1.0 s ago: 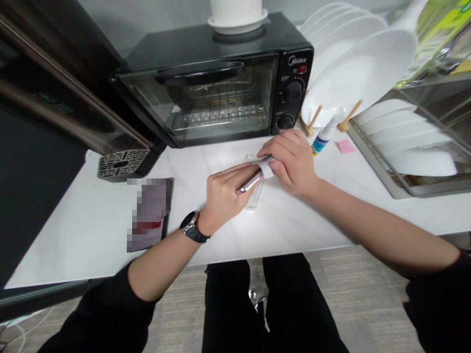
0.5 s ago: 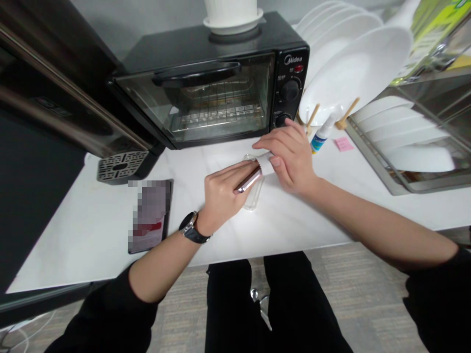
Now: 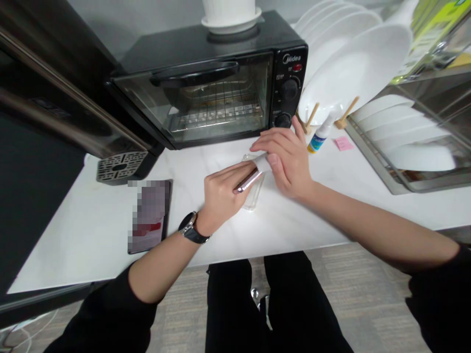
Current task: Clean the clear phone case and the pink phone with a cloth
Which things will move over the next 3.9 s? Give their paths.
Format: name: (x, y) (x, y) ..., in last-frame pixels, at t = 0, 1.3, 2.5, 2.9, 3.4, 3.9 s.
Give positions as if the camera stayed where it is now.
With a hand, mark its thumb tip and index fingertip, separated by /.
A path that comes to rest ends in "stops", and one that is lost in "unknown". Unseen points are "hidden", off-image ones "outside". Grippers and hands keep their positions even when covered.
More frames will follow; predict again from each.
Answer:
pink phone: (252, 176) (242, 167) (250, 180) (255, 182) (256, 172) (253, 176)
light grey cleaning cloth: (262, 163) (264, 167) (241, 182) (242, 188) (246, 174) (245, 176)
left hand: (257, 180)/(257, 174) (247, 176)/(235, 162) (260, 179)/(259, 164) (261, 180)/(260, 169) (259, 174)/(258, 161) (258, 173)/(259, 159)
right hand: (266, 165)/(247, 156) (266, 167)/(251, 142) (249, 186)/(238, 181) (249, 192)/(244, 184) (248, 182)/(243, 172) (254, 179)/(241, 173)

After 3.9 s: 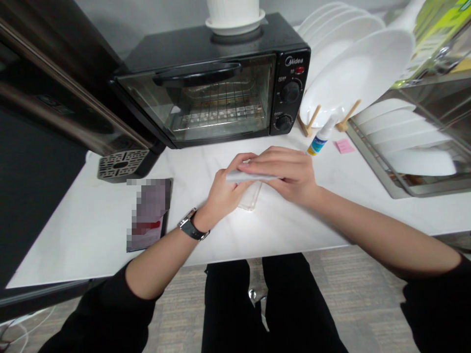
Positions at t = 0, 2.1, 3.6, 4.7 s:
pink phone: (252, 176) (247, 174) (248, 162) (244, 152)
light grey cleaning cloth: (244, 176) (235, 184) (271, 145) (239, 172)
left hand: (258, 174)/(259, 160) (260, 178)/(261, 163) (255, 169)/(244, 139) (229, 155)/(247, 147)
right hand: (253, 180)/(240, 173) (252, 182)/(237, 173) (265, 135)/(263, 144) (239, 217)/(228, 150)

